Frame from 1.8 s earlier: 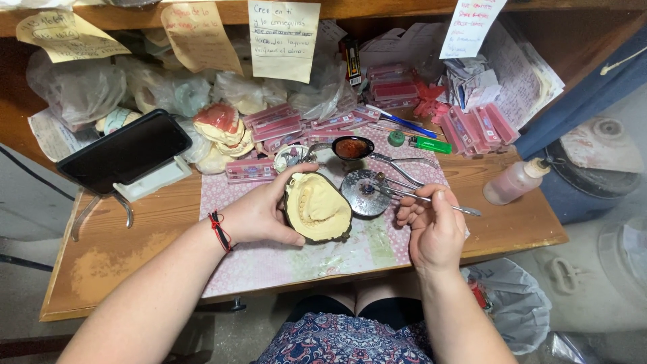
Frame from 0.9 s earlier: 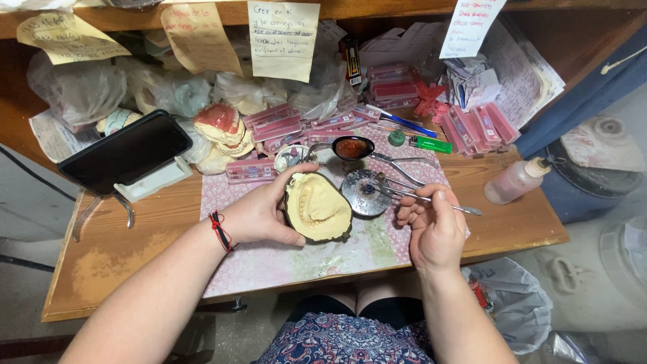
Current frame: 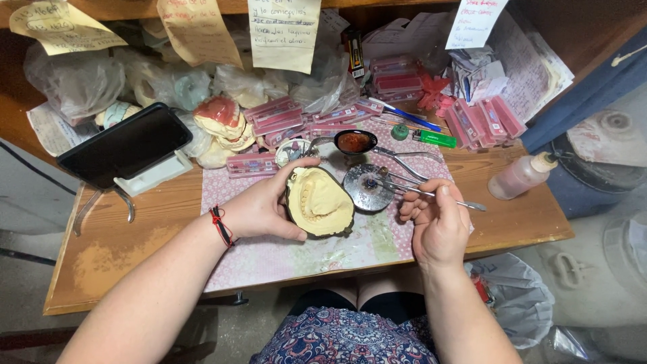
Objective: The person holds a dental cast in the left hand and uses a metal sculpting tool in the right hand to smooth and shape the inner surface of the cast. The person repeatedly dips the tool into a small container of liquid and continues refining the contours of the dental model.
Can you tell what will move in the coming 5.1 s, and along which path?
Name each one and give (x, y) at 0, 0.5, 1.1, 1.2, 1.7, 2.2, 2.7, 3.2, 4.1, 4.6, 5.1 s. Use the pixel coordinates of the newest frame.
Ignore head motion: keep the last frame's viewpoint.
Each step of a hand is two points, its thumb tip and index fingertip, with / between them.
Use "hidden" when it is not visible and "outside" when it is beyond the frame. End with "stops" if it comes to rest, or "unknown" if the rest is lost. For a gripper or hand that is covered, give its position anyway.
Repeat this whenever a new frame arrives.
metal sculpting tool: (431, 195) (431, 195) (426, 199) (434, 217) (376, 241) (372, 242) (349, 249) (346, 224) (346, 224) (359, 217) (361, 234)
right hand: (446, 189)/(426, 188) (447, 187)/(427, 188) (453, 195)/(428, 195) (452, 212)/(425, 205) (383, 238)/(368, 240) (379, 239)/(366, 244) (340, 241)/(340, 247) (330, 213)/(331, 227) (334, 215)/(328, 223) (346, 209)/(334, 214) (351, 224)/(333, 221)

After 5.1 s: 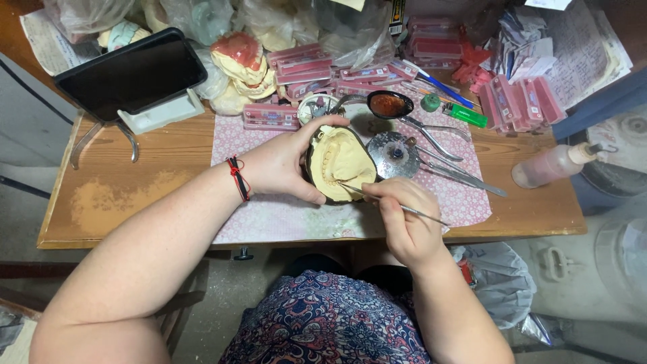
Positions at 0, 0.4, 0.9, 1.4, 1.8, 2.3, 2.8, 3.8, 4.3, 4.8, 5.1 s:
metal sculpting tool: (394, 204) (395, 210) (400, 207) (426, 213) (404, 225) (463, 172) (458, 170) stops
right hand: (386, 192)/(364, 187) (393, 206)/(366, 197) (400, 207)/(374, 199) (433, 210)/(403, 209) (381, 216)/(373, 215) (466, 161)/(448, 163) (473, 164)/(449, 157) stops

